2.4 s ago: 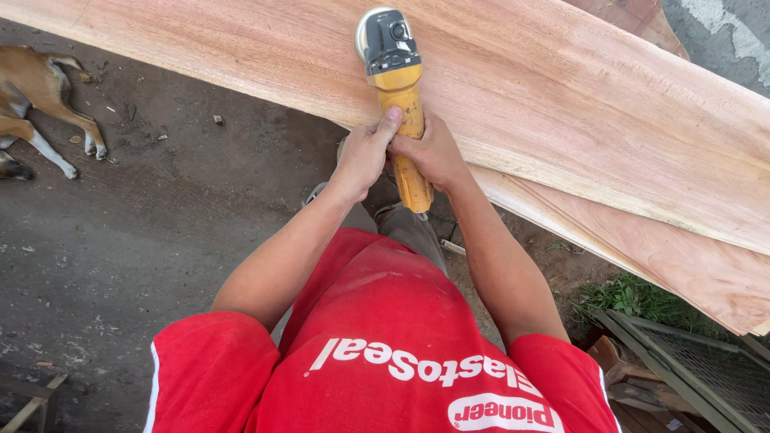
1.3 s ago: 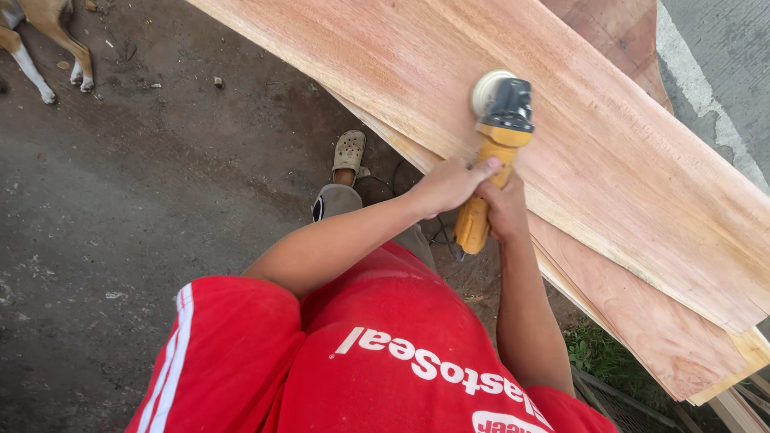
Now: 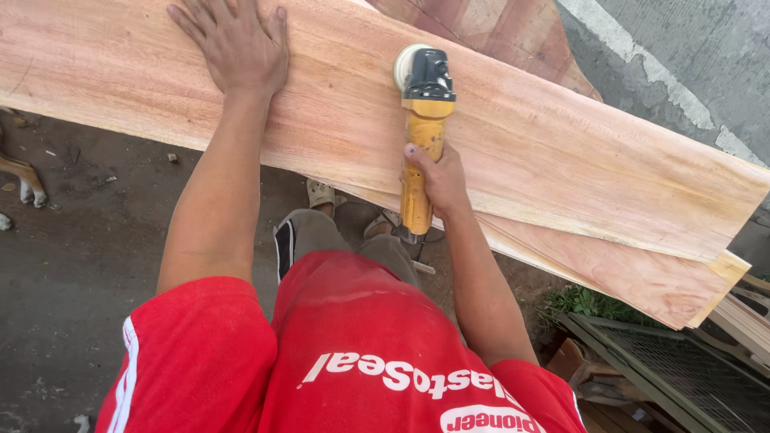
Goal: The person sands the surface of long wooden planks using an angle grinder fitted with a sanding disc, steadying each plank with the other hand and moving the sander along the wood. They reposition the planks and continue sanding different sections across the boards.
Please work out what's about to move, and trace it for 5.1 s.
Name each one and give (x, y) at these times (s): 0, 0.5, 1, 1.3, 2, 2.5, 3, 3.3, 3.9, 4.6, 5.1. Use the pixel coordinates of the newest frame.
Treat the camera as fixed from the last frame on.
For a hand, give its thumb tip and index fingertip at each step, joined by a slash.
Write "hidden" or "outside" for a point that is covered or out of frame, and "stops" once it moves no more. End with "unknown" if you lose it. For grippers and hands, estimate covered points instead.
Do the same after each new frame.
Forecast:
yellow angle grinder with sanding disc: (423, 130) (492, 134) (473, 131) (525, 149) (395, 97) (520, 148) (459, 154) (526, 172) (480, 210) (336, 181) (353, 209)
long pale pink wooden plank: (229, 78) (229, 78) (229, 78) (229, 78) (229, 78) (229, 78) (229, 78) (229, 78) (229, 78) (229, 78) (140, 26)
left hand: (279, 4)/outside (281, 9)/outside (272, 14)/outside (272, 15)/outside (271, 11)/outside (271, 11)/outside (274, 12)/outside (300, 58)/(260, 9) (310, 53)/(274, 2) outside outside
right hand: (409, 146)/(413, 144) (478, 142)/(475, 143) (455, 142)/(456, 142) (515, 156)/(509, 157) (377, 111)/(383, 106) (508, 151)/(503, 152) (452, 167)/(449, 162) (514, 177)/(509, 177) (473, 220)/(468, 214) (323, 195)/(328, 190) (337, 217)/(341, 210)

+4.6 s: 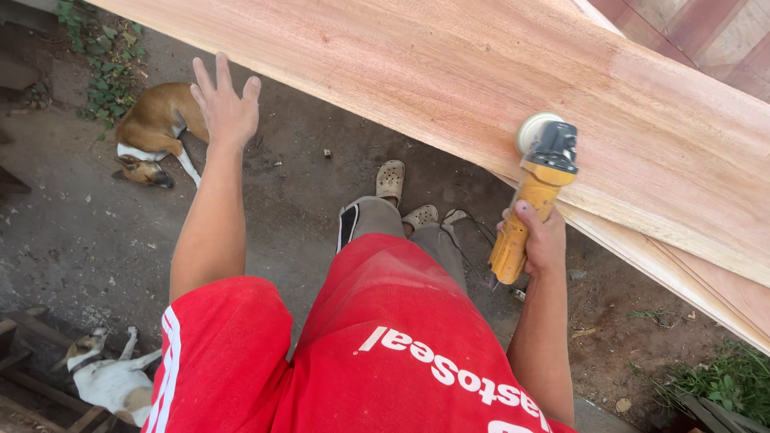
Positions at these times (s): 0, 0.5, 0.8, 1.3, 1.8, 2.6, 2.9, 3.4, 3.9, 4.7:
yellow angle grinder with sanding disc: (537, 195) (547, 225) (412, 157) (441, 147) (497, 181) (572, 222) (476, 174) (585, 233) (510, 217) (531, 193)
long pale pink wooden plank: (451, 58) (410, 43) (401, 35) (410, 11) (461, 66) stops
left hand: (259, 79)/(218, 49) (175, 10)/(175, 25) (188, 5)/(189, 11) (241, 8)/(243, 18) (380, 13)/outside (376, 4)/outside (374, 3)/outside (371, 5)/outside (368, 3)/outside (376, 4)/outside
right hand: (524, 206)/(522, 202) (531, 229)/(527, 224) (394, 174)/(403, 169) (422, 158)/(430, 157) (474, 182)/(476, 181) (553, 219)/(548, 217) (461, 187)/(469, 181) (573, 232)/(565, 228) (497, 224)/(500, 218) (513, 198)/(513, 195)

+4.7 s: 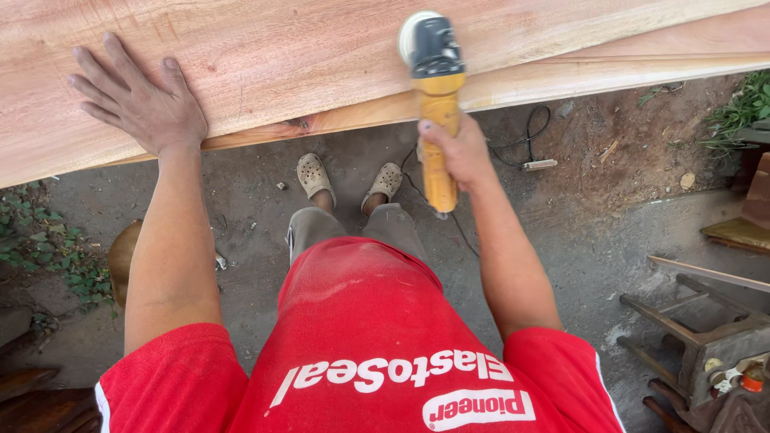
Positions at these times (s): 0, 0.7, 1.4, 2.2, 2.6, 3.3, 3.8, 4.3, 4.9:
yellow angle grinder with sanding disc: (438, 106) (431, 138) (366, 121) (475, 72) (557, 62) (385, 135) (387, 141) (467, 125) (546, 80)
right hand: (424, 125)/(426, 119) (424, 161)/(423, 149) (357, 146)/(363, 129) (464, 90)/(465, 89) (547, 62)/(531, 72) (376, 159)/(380, 148) (378, 159)/(381, 151) (451, 140)/(451, 138) (532, 99)/(524, 94)

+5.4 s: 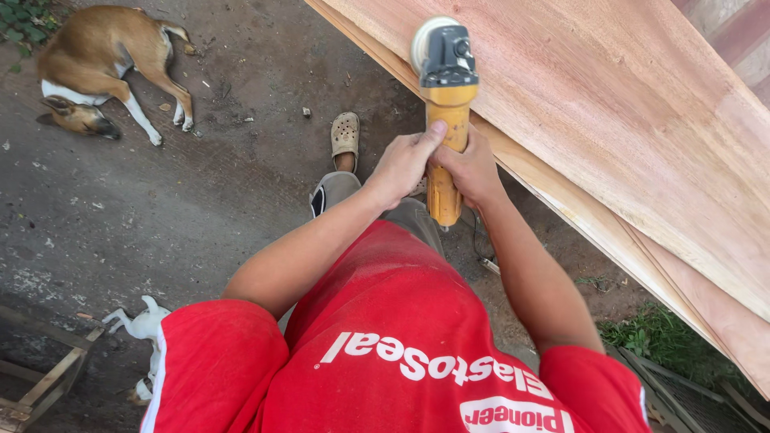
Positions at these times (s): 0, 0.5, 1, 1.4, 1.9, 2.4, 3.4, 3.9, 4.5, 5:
yellow angle grinder with sanding disc: (448, 115) (500, 152) (527, 172) (598, 224) (474, 139) (493, 135) (603, 191) (482, 123) (591, 205) (456, 106)
left hand: (442, 127)/(455, 151) (494, 153)/(481, 177) (523, 176)/(514, 200) (602, 226)/(563, 237) (472, 146)/(460, 174) (488, 140)/(465, 172) (605, 194)/(559, 218) (476, 135)/(480, 163) (596, 208)/(556, 223) outside
right hand: (434, 149)/(438, 134) (479, 176)/(480, 156) (511, 198)/(512, 183) (582, 240)/(577, 227) (460, 169)/(461, 155) (472, 161)/(472, 145) (583, 208)/(576, 196) (475, 158)/(481, 141) (572, 222)/(567, 210) (443, 134)/(451, 123)

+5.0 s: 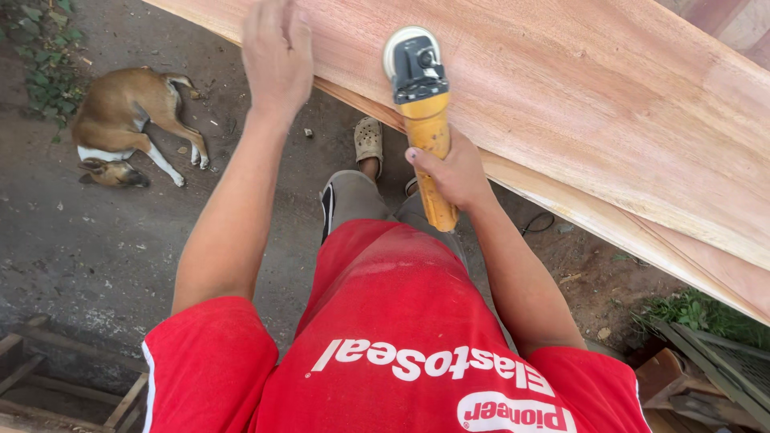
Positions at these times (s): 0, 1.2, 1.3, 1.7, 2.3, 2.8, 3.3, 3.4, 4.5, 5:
yellow angle grinder with sanding disc: (425, 123) (501, 128) (531, 136) (643, 166) (636, 143) (542, 149) (472, 106) (508, 118) (601, 95) (472, 13)
left hand: (305, 15)/(296, 3) (395, 31)/outside (392, 30)/outside (392, 23)/outside (394, 21)/outside outside unknown
right hand: (414, 154)/(424, 138) (486, 150)/(488, 143) (511, 153)/(511, 149) (621, 164)/(610, 163) (613, 150)/(606, 149) (525, 165)/(520, 161) (452, 128)/(457, 123) (489, 135)/(490, 132) (582, 98)/(576, 104) (452, 32)/(455, 35)

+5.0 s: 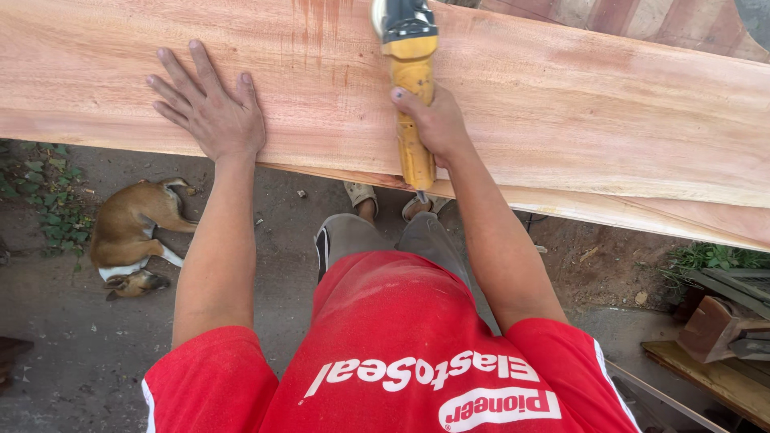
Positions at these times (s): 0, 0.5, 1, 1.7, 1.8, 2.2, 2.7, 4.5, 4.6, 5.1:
yellow angle grinder with sanding disc: (411, 77) (504, 89) (591, 110) (554, 126) (617, 129) (554, 112) (682, 134) (457, 151) (491, 155) (599, 171)
left hand: (243, 72)/(190, 43) (238, 74)/(187, 47) (326, 72)/(278, 34) (335, 62)/(286, 25) (336, 63)/(286, 25) (336, 59)/(286, 22) (329, 58)/(281, 23) (273, 42)/(226, 20) (273, 42)/(227, 19) (263, 42)/(218, 12)
right hand: (400, 97)/(403, 95) (487, 95)/(484, 103) (583, 112)/(570, 118) (541, 140)/(537, 139) (603, 135)/(594, 138) (548, 127)/(542, 125) (664, 140)/(652, 143) (445, 169)/(446, 167) (478, 169)/(477, 168) (586, 175)/(570, 175)

